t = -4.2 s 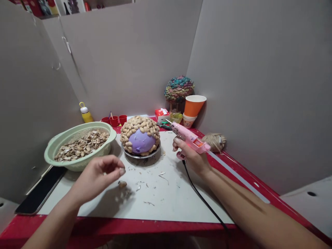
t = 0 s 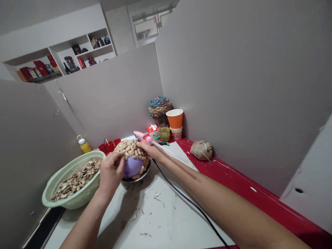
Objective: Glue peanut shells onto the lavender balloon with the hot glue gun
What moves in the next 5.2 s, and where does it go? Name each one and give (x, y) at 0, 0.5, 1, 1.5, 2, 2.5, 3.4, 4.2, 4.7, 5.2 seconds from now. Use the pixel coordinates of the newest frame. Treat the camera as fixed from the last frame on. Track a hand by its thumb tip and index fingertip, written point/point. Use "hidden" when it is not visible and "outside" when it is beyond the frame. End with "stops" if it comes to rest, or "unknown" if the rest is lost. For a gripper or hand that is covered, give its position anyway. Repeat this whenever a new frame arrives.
pink hot glue gun: (140, 143) (137, 150) (132, 160) (133, 162) (133, 164) (133, 163) (135, 161) (130, 162) (134, 150) (131, 152)
left hand: (124, 158)/(126, 157) (114, 152)/(115, 148) (119, 153)/(123, 146) (122, 155)/(125, 147) (123, 155)/(126, 147) (124, 155)/(127, 148) (121, 156)/(124, 147) (124, 159)/(123, 148) stops

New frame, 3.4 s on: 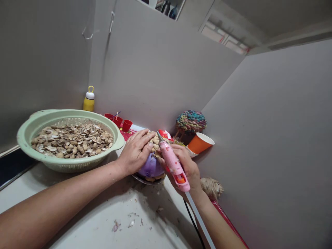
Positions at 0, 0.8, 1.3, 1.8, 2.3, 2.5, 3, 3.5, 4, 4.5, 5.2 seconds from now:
pink hot glue gun: (174, 163) (172, 161) (184, 151) (181, 151) (181, 150) (183, 149) (177, 150) (182, 148) (189, 146) (192, 143) (189, 143)
left hand: (151, 144)/(155, 135) (154, 149)/(155, 135) (155, 148)/(156, 134) (156, 150)/(157, 134) (157, 147)/(159, 133) (157, 147)/(158, 134) (159, 150)/(159, 134) (158, 149)/(158, 133) (157, 145)/(155, 130) (160, 150)/(166, 148) (159, 151)/(162, 146)
right hand: (161, 159)/(163, 151) (163, 158)/(163, 150) (166, 154)/(172, 138) (166, 154)/(167, 141) (168, 154)/(169, 141) (168, 153)/(169, 139) (165, 153)/(168, 138) (168, 152)/(170, 141) (175, 149)/(178, 148) (182, 145)/(185, 148) (180, 144)/(183, 148)

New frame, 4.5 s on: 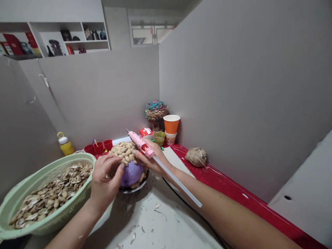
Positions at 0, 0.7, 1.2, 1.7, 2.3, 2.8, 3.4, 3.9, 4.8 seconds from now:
pink hot glue gun: (141, 144) (139, 145) (139, 145) (138, 145) (135, 150) stops
right hand: (133, 151)/(140, 150) (131, 152)/(139, 151) (131, 152)/(138, 151) (130, 153)/(136, 151) (126, 160)/(134, 153) stops

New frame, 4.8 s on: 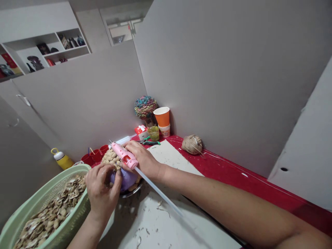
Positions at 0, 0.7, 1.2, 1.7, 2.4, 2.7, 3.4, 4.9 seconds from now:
pink hot glue gun: (124, 155) (125, 154) (129, 146) (168, 140) (168, 141) (168, 140) (168, 139) (163, 148)
left hand: (117, 171)/(114, 169) (107, 175)/(105, 165) unknown
right hand: (118, 166)/(123, 157) (118, 165)/(124, 157) (120, 153)/(126, 150) (155, 140)/(155, 144) (155, 143)/(156, 149) (155, 142)/(157, 149) (156, 141)/(158, 149) (150, 152)/(154, 159)

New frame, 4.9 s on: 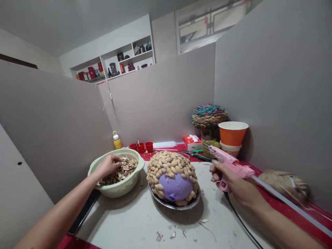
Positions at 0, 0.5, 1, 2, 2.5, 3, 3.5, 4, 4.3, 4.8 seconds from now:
pink hot glue gun: (230, 163) (230, 163) (226, 164) hidden hidden (223, 166) (226, 162) (242, 178) (244, 175) (233, 176)
peanut shell: hidden hidden hidden hidden hidden hidden (142, 164) (200, 181) (231, 221) (176, 202)
left hand: (123, 161)/(122, 159) (122, 159)/(123, 157) (115, 156)/(117, 156) (114, 158)/(115, 154) (109, 151)/(111, 151) (110, 152)/(112, 151) (143, 168)/(140, 159) (203, 185)/(192, 173) (234, 227)/(220, 210) (176, 204)/(170, 196)

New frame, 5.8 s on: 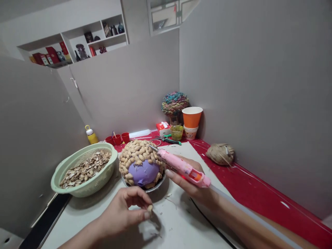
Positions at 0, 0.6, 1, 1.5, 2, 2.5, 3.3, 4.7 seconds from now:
pink hot glue gun: (183, 168) (177, 165) (179, 164) (177, 165) (176, 168) (171, 189) (167, 196) (167, 195)
peanut shell: (150, 209) (160, 220) (151, 208) (139, 194) (128, 180) (127, 174) (130, 178) (130, 178)
left hand: (151, 214)/(149, 205) (156, 216)/(160, 217) (160, 224)/(164, 233) (158, 223)/(160, 223) (125, 182)/(127, 174) (125, 178)/(125, 172) (128, 181)/(128, 175) (131, 181)/(128, 174)
right hand: (166, 171)/(159, 166) (164, 170)/(160, 165) (166, 167)/(161, 164) (163, 169)/(158, 166) (163, 172)/(154, 162) (159, 197)/(165, 195) (155, 204)/(165, 201) (155, 201)/(168, 200)

